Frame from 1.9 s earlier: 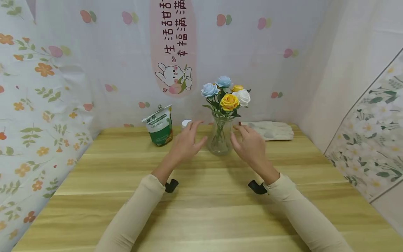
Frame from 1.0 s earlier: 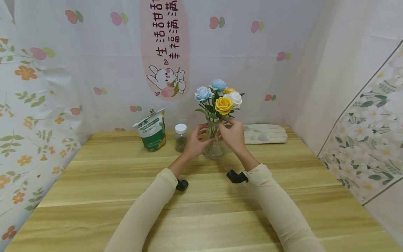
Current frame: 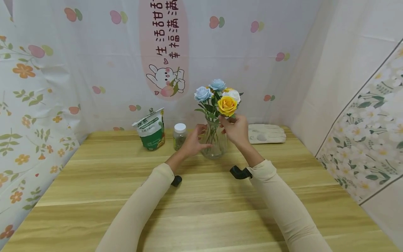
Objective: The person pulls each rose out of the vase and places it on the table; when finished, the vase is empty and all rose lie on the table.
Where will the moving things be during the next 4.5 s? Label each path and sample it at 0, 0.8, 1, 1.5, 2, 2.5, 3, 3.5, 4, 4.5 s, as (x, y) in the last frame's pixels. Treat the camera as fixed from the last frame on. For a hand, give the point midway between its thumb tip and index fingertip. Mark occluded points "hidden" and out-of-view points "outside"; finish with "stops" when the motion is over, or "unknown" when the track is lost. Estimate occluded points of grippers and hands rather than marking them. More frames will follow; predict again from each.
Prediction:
yellow rose: (227, 111) (229, 108) (235, 99) (244, 99) (254, 86) (259, 77) (279, 74) (276, 100) (274, 121) (281, 133)
right hand: (221, 118) (223, 111) (228, 106) (229, 104) (237, 93) (248, 90) (267, 90) (270, 117) (272, 134) (279, 145)

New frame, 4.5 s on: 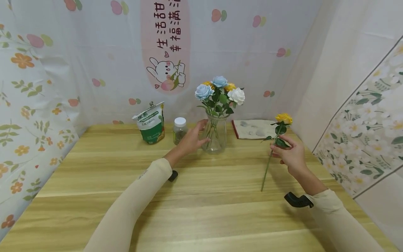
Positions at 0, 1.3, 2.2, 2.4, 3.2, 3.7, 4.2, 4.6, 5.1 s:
yellow rose: (281, 129) (284, 147) stops
right hand: (278, 140) (284, 154) (274, 156) (265, 154) (235, 122) (227, 113) (222, 112) (221, 113) (228, 110)

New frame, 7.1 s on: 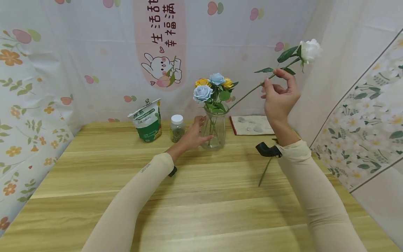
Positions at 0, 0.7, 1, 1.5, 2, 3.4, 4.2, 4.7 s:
white rose: (297, 59) (301, 69) (297, 77) (287, 94) (281, 102) (259, 135) (253, 142) (258, 149)
right hand: (273, 73) (280, 87) (279, 96) (276, 110) (271, 119) (259, 146) (257, 154) (268, 161)

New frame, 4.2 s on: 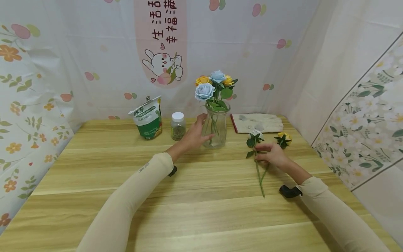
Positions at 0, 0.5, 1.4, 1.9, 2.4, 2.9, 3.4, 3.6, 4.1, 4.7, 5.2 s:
white rose: (255, 141) (260, 147) (263, 140) (267, 138) stops
right hand: (258, 153) (269, 159) (266, 151) (270, 145) (256, 136) (240, 130) (226, 113) (224, 109) (217, 108) (211, 109) (210, 109)

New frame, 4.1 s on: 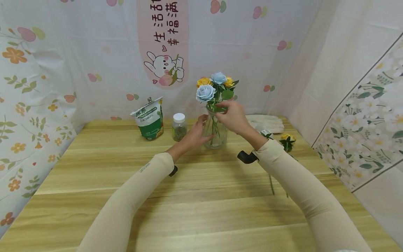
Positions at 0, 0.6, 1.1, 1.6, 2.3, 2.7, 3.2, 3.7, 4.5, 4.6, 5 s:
light blue rose: (206, 96) (205, 96) (208, 94) (212, 89) (204, 87) (203, 93) (207, 80) (207, 97) (213, 90) (214, 88) (230, 66)
right hand: (217, 109) (212, 110) (211, 110) (215, 103) (212, 102) (215, 100) (216, 98) (213, 100) (212, 106) (212, 105) (225, 86)

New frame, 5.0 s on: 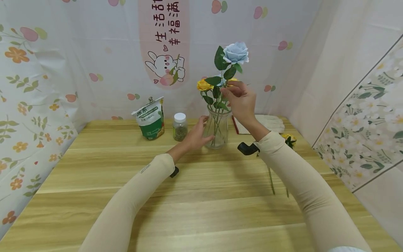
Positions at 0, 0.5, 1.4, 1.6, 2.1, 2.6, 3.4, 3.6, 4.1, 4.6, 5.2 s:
light blue rose: (231, 66) (270, 41) (273, 78) (269, 86) (260, 107) (255, 124) (251, 136) (251, 137) (249, 140) stops
right hand: (226, 86) (256, 65) (266, 98) (263, 107) (258, 125) (255, 141) (252, 150) (253, 150) (254, 145) (244, 121) (230, 104)

